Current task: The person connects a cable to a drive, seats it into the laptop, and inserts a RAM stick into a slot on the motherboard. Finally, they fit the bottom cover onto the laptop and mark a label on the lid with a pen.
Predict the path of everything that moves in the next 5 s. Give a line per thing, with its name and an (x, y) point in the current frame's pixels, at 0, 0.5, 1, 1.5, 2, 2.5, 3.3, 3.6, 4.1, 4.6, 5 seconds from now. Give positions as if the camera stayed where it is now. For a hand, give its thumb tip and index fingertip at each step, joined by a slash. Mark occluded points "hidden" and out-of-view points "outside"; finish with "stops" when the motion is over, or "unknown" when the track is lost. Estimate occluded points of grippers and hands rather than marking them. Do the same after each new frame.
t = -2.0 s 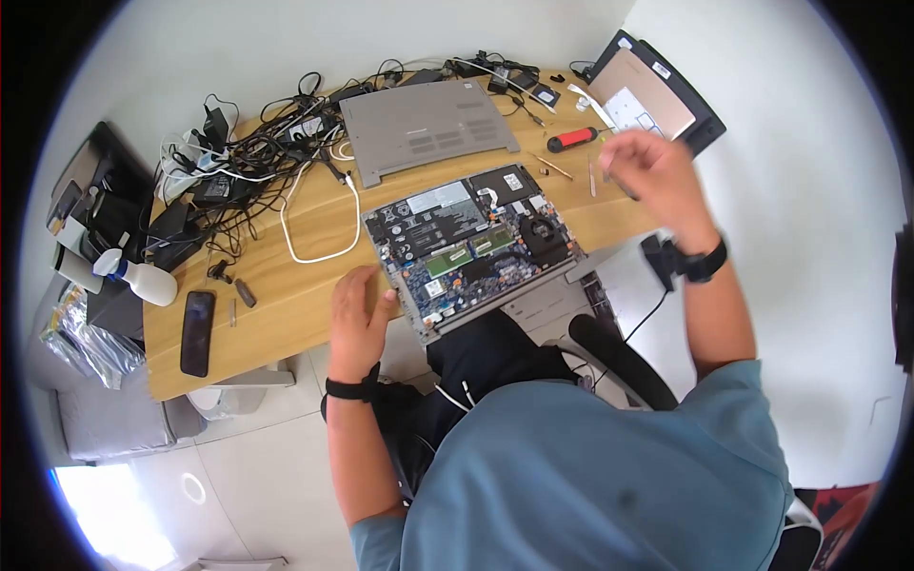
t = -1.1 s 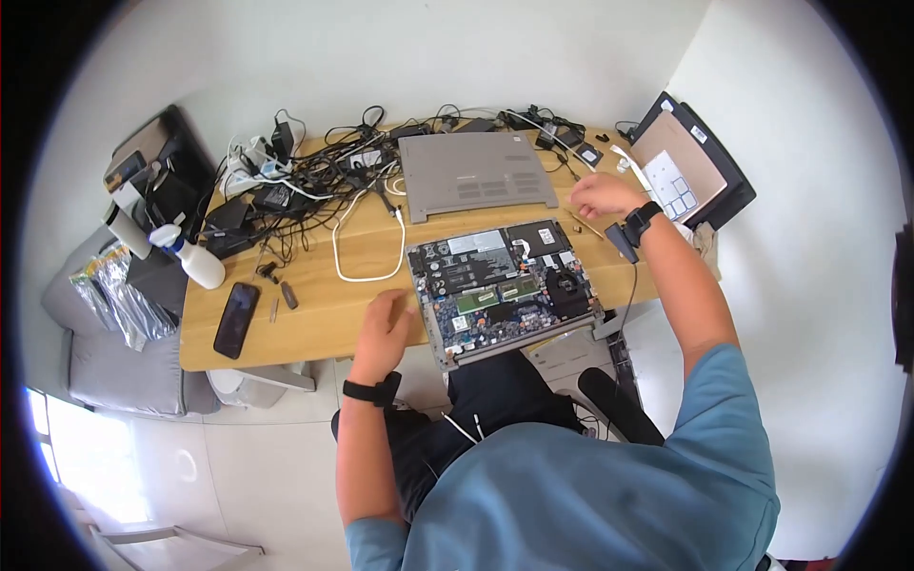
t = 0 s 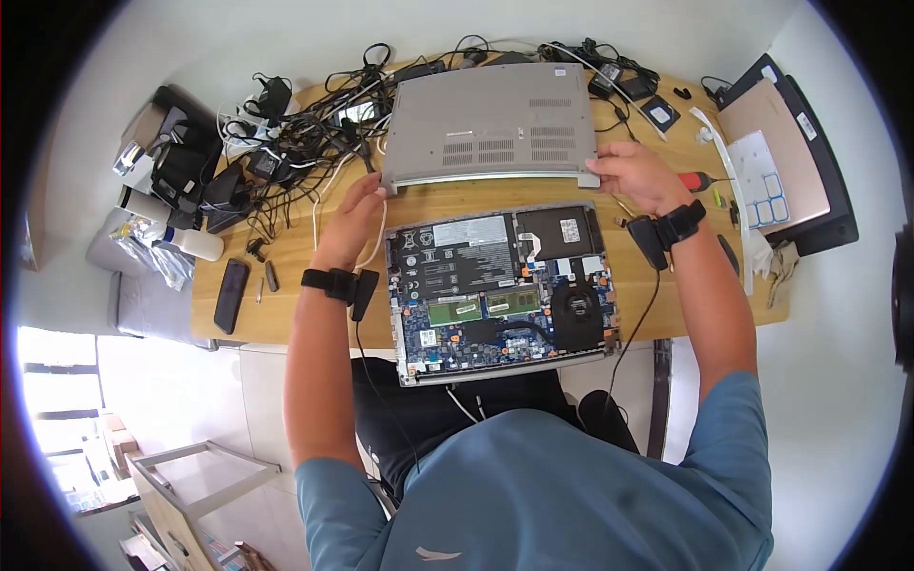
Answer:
gray ThinkPad laptop: (501, 293) (501, 293) (501, 293) (501, 293) (503, 300) (507, 302) (510, 310) (511, 307) (501, 304) (478, 318) (460, 320)
gray vented laptop bottom cover: (490, 123) (491, 160) (449, 334) (459, 335) (469, 330) (490, 318) (513, 305) (514, 301) (486, 310) (414, 349) (346, 360)
left hand: (378, 192)/(378, 174) (317, 267)/(337, 237) (371, 412)/(370, 382) (381, 394)/(384, 372) (417, 394)/(431, 382) (417, 396)/(431, 388) (414, 389)/(426, 385) (410, 389)/(423, 383) (400, 364)/(419, 376) (416, 371)/(428, 402) (411, 355)/(430, 384)
right hand: (588, 161)/(587, 164) (663, 227)/(643, 194) (624, 331)/(614, 301) (620, 338)/(609, 311) (625, 338)/(619, 314) (625, 339)/(626, 317) (620, 347)/(610, 369) (620, 350)/(604, 369) (621, 350)/(610, 373) (614, 299)/(629, 310) (483, 304)/(498, 294)

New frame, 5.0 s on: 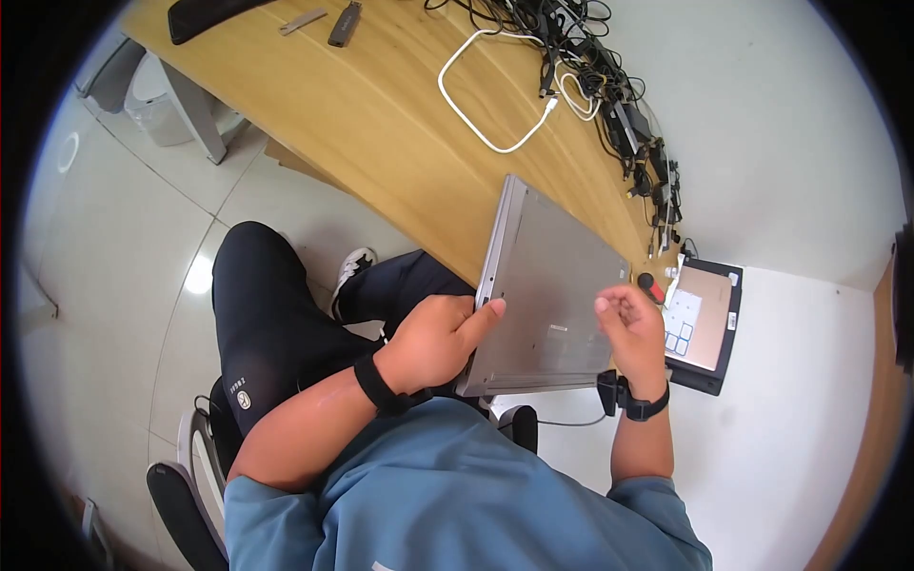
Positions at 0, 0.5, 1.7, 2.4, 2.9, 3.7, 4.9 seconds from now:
gray ThinkPad laptop: (543, 293) (501, 264) (552, 304) (598, 350) (595, 353) (570, 341) (547, 356)
gray vented laptop bottom cover: (553, 293) (526, 278) (556, 303) (595, 337) (593, 340) (570, 332) (536, 362)
left hand: (501, 304)/(466, 342) (507, 287)/(478, 333) (498, 360)/(482, 373) (513, 364)/(511, 389) (496, 366)/(497, 390) (436, 328)/(449, 341) (403, 380)/(385, 341)
right hand: (596, 301)/(600, 299) (516, 198)/(528, 181) (637, 311)/(616, 309) (590, 371)/(563, 394) (602, 372)/(579, 390) (597, 388)/(573, 410) (564, 418)/(555, 399)

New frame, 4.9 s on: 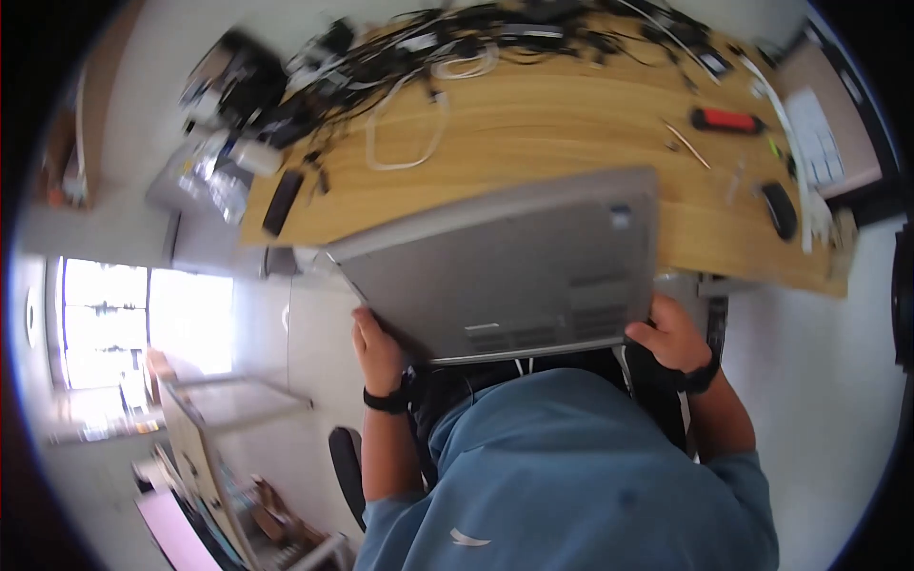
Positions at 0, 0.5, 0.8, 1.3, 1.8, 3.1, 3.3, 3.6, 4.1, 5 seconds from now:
gray ThinkPad laptop: (507, 264) (469, 355) (442, 387) (438, 393) (436, 395) (462, 372) (476, 374) (480, 373) (472, 373) (506, 361)
gray vented laptop bottom cover: (510, 276) (477, 368) (447, 395) (441, 404) (437, 410) (463, 384) (477, 385) (481, 384) (471, 386) (508, 371)
left hand: (351, 308)/(384, 301) (325, 392)/(363, 383) (312, 415)/(357, 401) (337, 411)/(368, 399) (410, 424)/(391, 404) (389, 415)/(381, 384) (389, 420)/(382, 385) (389, 421)/(382, 386) (389, 418)/(382, 385) (383, 404)/(383, 371)
right hand: (625, 330)/(615, 311) (587, 357)/(580, 342) (579, 362)/(574, 342) (555, 383)/(559, 350) (471, 407)/(475, 379) (556, 369)/(560, 343) (578, 361)/(579, 345) (548, 374)/(553, 351) (532, 385)/(537, 352) (610, 353)/(604, 331)

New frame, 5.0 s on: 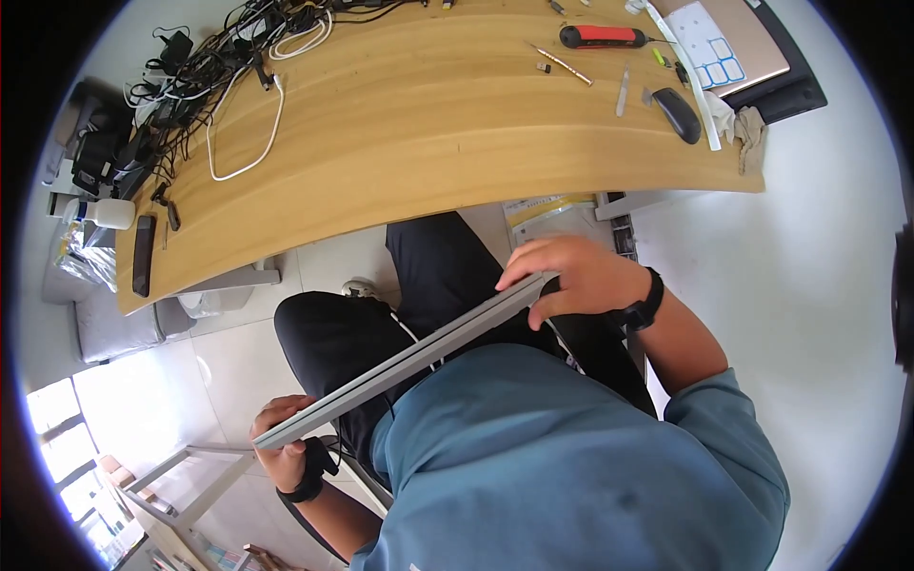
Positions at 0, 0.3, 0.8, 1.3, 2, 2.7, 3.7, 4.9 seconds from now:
gray ThinkPad laptop: (411, 355) (379, 305) (378, 294) (398, 294) (416, 270) (342, 276) (359, 118) (391, 155)
gray vented laptop bottom cover: (417, 365) (386, 320) (378, 286) (396, 277) (407, 241) (320, 252) hidden hidden
left hand: (301, 448)/(288, 408) (319, 393)/(311, 376) (249, 375)/(271, 358) (213, 393)/(240, 356) (199, 369)/(230, 304) (249, 430)/(231, 301) (243, 213)/(246, 199) (267, 253)/(298, 281)
right hand: (529, 308)/(514, 286) (499, 296)/(498, 276) (504, 287)/(466, 244) (540, 237)/(493, 215) (625, 207)/(556, 174) (648, 214)/(578, 120) (527, 82)/(529, 71) (532, 135)/(545, 131)

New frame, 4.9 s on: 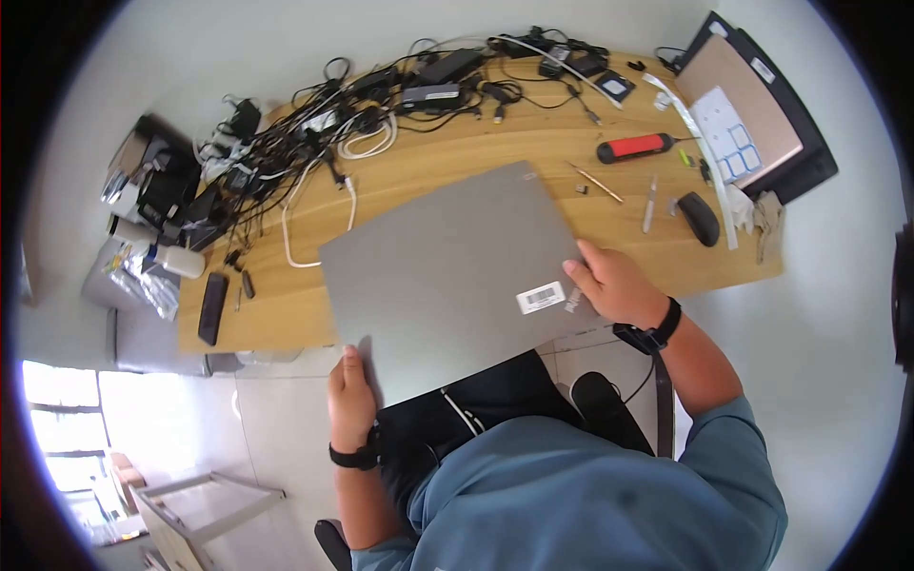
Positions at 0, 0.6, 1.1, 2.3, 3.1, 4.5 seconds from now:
long white paper strip: (706, 150) (706, 150) (706, 150) (678, 107) (706, 155) (663, 355)
left hand: (346, 345)/(368, 368) (358, 332)/(369, 353) (364, 348)/(378, 354) (372, 367)/(389, 362) (368, 362)/(385, 362) (364, 380)/(385, 393)
right hand: (568, 267)/(579, 259) (562, 266)/(572, 249) (596, 258)/(601, 240) (675, 132)/(668, 132) (741, 197)/(737, 195) (644, 385)/(645, 387)

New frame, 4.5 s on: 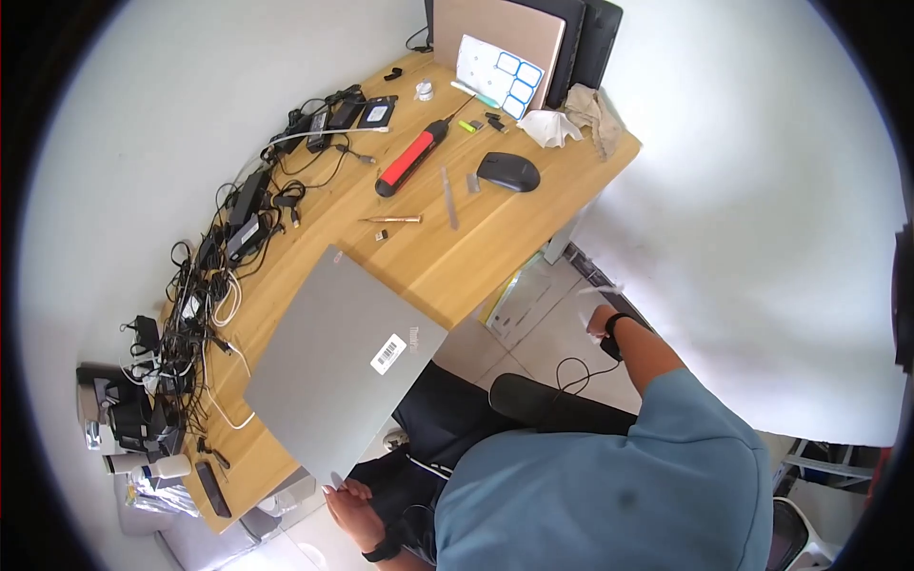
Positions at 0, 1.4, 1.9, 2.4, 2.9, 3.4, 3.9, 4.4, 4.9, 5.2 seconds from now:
gray ThinkPad laptop: (340, 363) (335, 368) (327, 378) (326, 380) (324, 384) (330, 378) stops
white and teal pen: (476, 96) (476, 96) (465, 92) (493, 88) (486, 96) (383, 298) (398, 314) stops
left hand: (319, 487)/(343, 488) (362, 433)/(382, 426) (365, 432)/(380, 429) (362, 430)/(376, 426) (359, 429)/(378, 423) (360, 429)/(382, 422) stops
right hand: (596, 330)/(598, 331) (556, 116)/(554, 112) (469, 111)/(488, 117) (500, 88)/(514, 96) (516, 109)/(500, 113) (385, 328)/(382, 322) (397, 346)/(395, 338) stops

